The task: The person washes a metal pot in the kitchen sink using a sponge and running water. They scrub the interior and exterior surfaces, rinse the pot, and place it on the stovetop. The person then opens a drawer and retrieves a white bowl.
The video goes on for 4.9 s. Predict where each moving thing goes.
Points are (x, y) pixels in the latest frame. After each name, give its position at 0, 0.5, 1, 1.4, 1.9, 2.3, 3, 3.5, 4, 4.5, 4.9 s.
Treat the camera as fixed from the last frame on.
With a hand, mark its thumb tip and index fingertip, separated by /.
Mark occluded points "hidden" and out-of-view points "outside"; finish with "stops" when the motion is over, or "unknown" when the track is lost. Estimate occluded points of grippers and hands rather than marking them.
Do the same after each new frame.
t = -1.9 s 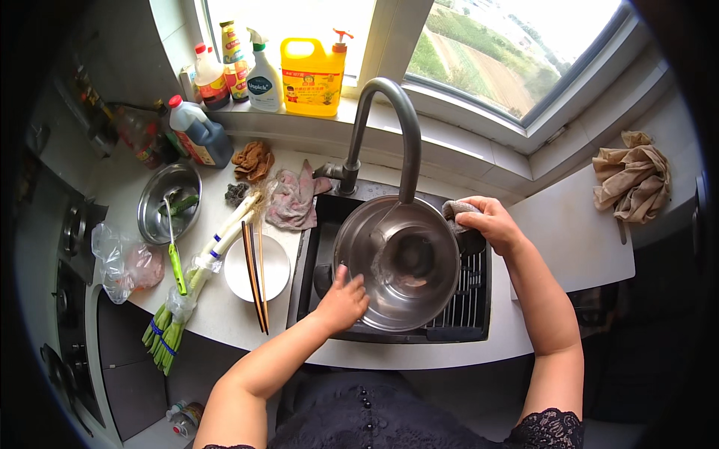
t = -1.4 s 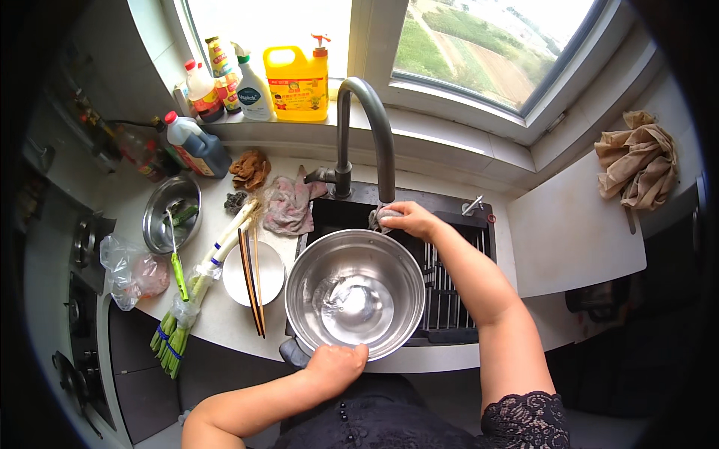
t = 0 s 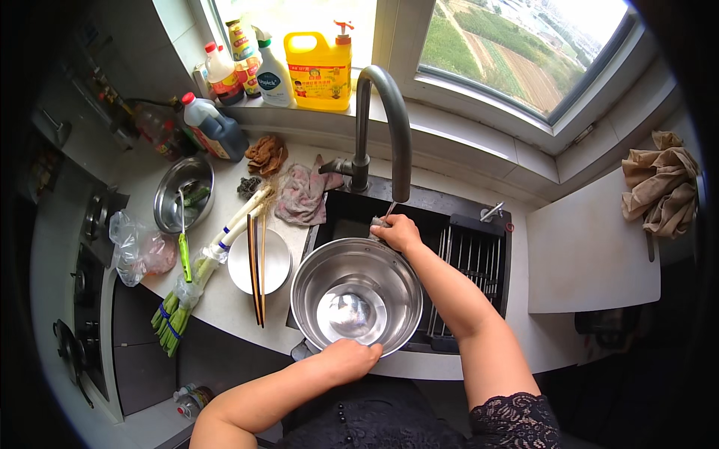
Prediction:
gray scrubbing sponge: (379, 224) (378, 222) (387, 225) (391, 228) (394, 232) (390, 227) (393, 224) (406, 222) (409, 235) (339, 295) (326, 322)
left hand: (369, 359)/(366, 354) (369, 357)/(367, 352) (368, 360)/(365, 354) (369, 363)/(366, 359) (368, 363)/(366, 359) (364, 364)/(364, 359) (342, 349)/(326, 332) (305, 333)/(295, 320) (306, 327)/(299, 316) (309, 329)/(299, 318) (315, 331)/(306, 320)
right hand: (374, 227)/(383, 223) (377, 221)/(383, 223) (389, 219)/(390, 225) (388, 228)/(389, 227) (390, 238)/(393, 233) (382, 235)/(382, 222) (391, 224)/(398, 228) (402, 224)/(412, 227) (407, 233)/(412, 235) (356, 296)/(353, 292) (339, 332)/(331, 325)

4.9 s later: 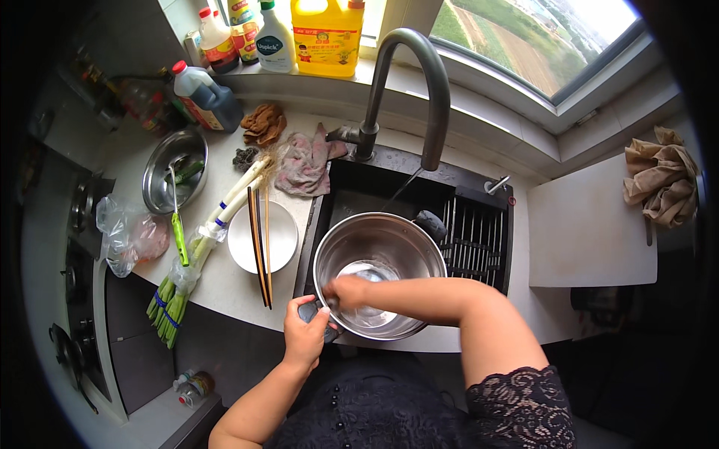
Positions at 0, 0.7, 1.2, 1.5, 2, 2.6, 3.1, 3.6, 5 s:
stainless steel pot with black handles: (379, 275) (373, 262) (395, 246) (416, 239) (427, 255) (397, 272) (396, 275) (387, 271) (384, 269)
gray scrubbing sponge: (331, 297) (404, 273) (407, 276) (418, 227) (375, 208) (342, 229) (366, 212) (372, 233) (371, 238)
left hand: (327, 310)/(315, 298) (339, 294)/(324, 279) (350, 265)/(340, 250) (348, 258)/(350, 241) (358, 270)/(361, 246) (339, 286)/(339, 262) (335, 290)/(336, 263) (325, 289)/(327, 268) (331, 296)/(328, 272)
right hand: (345, 307)/(336, 300) (411, 276)/(405, 267) (402, 299)/(409, 275) (417, 224)/(414, 224) (380, 201)/(386, 200) (351, 240)/(339, 225) (376, 222)/(376, 211) (383, 244)/(385, 241) (385, 219)/(381, 222)

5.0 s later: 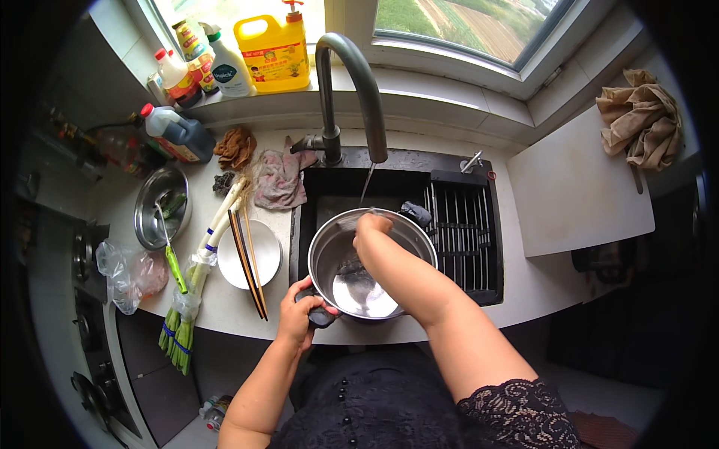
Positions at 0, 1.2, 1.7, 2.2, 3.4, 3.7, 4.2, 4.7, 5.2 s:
stainless steel pot with black handles: (371, 265) (370, 266) (407, 258) (378, 234) (394, 240) (392, 245) (389, 251) (390, 248) (386, 253)
gray scrubbing sponge: (359, 237) (402, 259) (385, 180) (354, 193) (366, 174) (370, 181) (356, 192) (384, 189) (373, 186)
left hand: (322, 299)/(318, 277) (305, 280)/(310, 272) (331, 309)/(349, 278) (350, 284)/(352, 260) (356, 313)/(362, 280) (356, 324)/(365, 291) (346, 300)/(350, 268) (337, 313)/(342, 280) (329, 318)/(335, 283)
right hand: (370, 217)/(366, 220) (407, 271)/(416, 255) (374, 199)/(390, 193) (364, 200)/(368, 189) (371, 167)/(372, 182) (376, 170)/(368, 182) (367, 215)/(360, 190) (404, 194)/(378, 184) (381, 194)/(376, 185)

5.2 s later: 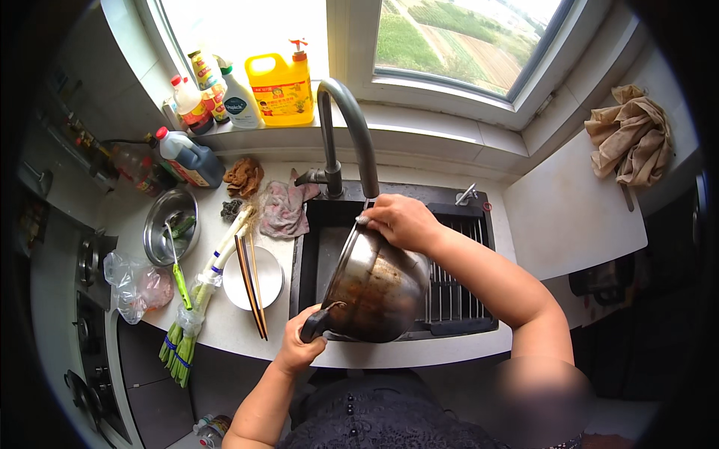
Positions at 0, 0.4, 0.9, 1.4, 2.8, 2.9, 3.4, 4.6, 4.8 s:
stainless steel pot with black handles: (376, 281) (373, 284) (374, 287) (381, 293) (360, 291) (359, 291) (365, 294) (377, 277) (380, 272)
gray scrubbing sponge: (364, 219) (355, 233) hidden hidden hidden hidden hidden (355, 250) (339, 261)
left hand: (323, 339)/(328, 308) (321, 329)/(333, 297) (326, 328)/(338, 298) (330, 321)/(343, 293) (286, 354)/(292, 316) (284, 354)/(289, 316) (301, 352)/(309, 316) (349, 291)/(354, 273) (351, 287)/(355, 265)
right hand: (371, 226)/(366, 218) (363, 233)/(359, 226) (365, 233)/(359, 231) (357, 256)/(357, 256) (380, 230)/(375, 225) (378, 228)/(373, 222) (376, 232)/(372, 227) (365, 255)/(359, 247) (348, 268)/(344, 255)

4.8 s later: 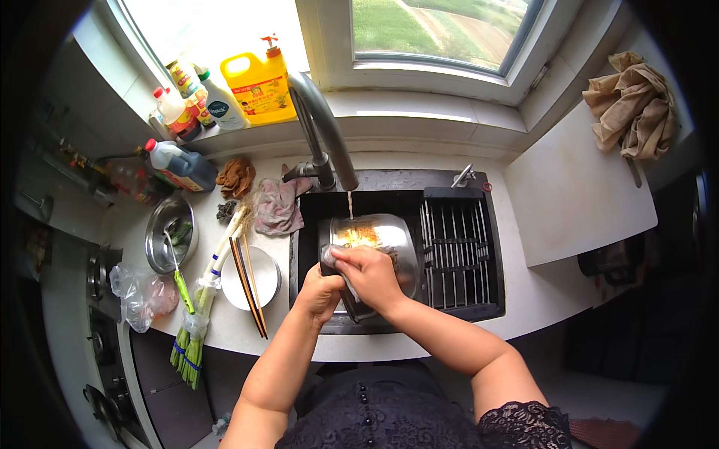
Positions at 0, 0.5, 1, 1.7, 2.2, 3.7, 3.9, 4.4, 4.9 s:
stainless steel pot with black handles: (374, 264) (389, 255) (386, 253) (384, 257) (385, 260) (374, 275) (365, 274) (347, 261) (344, 256)
gray scrubbing sponge: (330, 256) (350, 223) (347, 219) (347, 208) (345, 223) (366, 230) (348, 247) (360, 193) (392, 223)
left hand: (345, 281)/(348, 258) (347, 247)/(355, 235) (324, 199)/(357, 212) (333, 205)/(353, 212) (328, 208)/(349, 216) (329, 304)/(345, 278) (319, 312)/(337, 280) (275, 301)/(295, 272) (270, 301)/(290, 271)
right hand: (340, 262)/(334, 249) (350, 230)/(349, 223) (346, 230)/(349, 226) (351, 215)/(351, 210) (342, 232)/(343, 228) (365, 250)/(361, 233) (348, 273)/(339, 251) (365, 208)/(354, 189) (393, 248)/(386, 220)

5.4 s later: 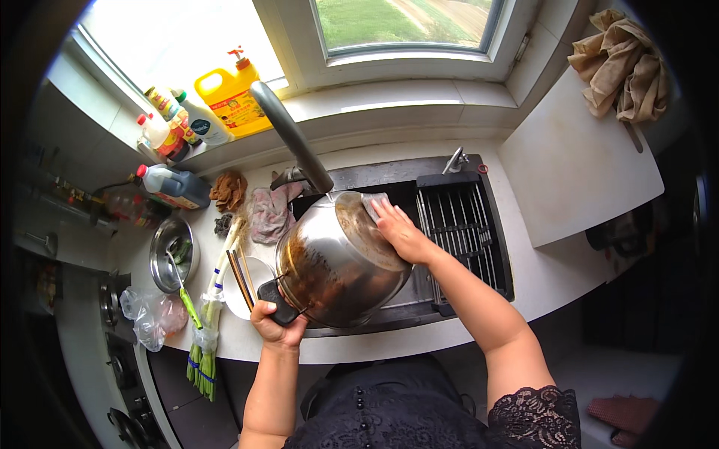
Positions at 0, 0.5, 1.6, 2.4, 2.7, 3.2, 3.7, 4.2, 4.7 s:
stainless steel pot with black handles: (342, 259) (345, 238) (341, 232) (357, 246) (357, 248) (354, 249) (342, 259) (362, 270) (343, 258)
gray scrubbing sponge: (375, 207) (398, 216) (351, 215) (382, 245) (374, 235) (361, 242) (352, 221) (349, 222) hidden
left hand: (271, 307)/(289, 277) (282, 243)/(301, 224) (276, 257)/(287, 249) (301, 257)/(320, 241) (308, 254)/(327, 235) (307, 259)/(323, 237) (303, 279)/(315, 255) (328, 315)/(342, 287) (264, 294)/(280, 282)
right hand: (379, 223)/(372, 202) (404, 230)/(398, 207) (352, 243)/(345, 221) (384, 271)/(379, 257) (376, 261)/(375, 244) (354, 266)/(357, 239) (350, 244)/(353, 215) (353, 231)/(353, 213) (399, 225)/(377, 224)

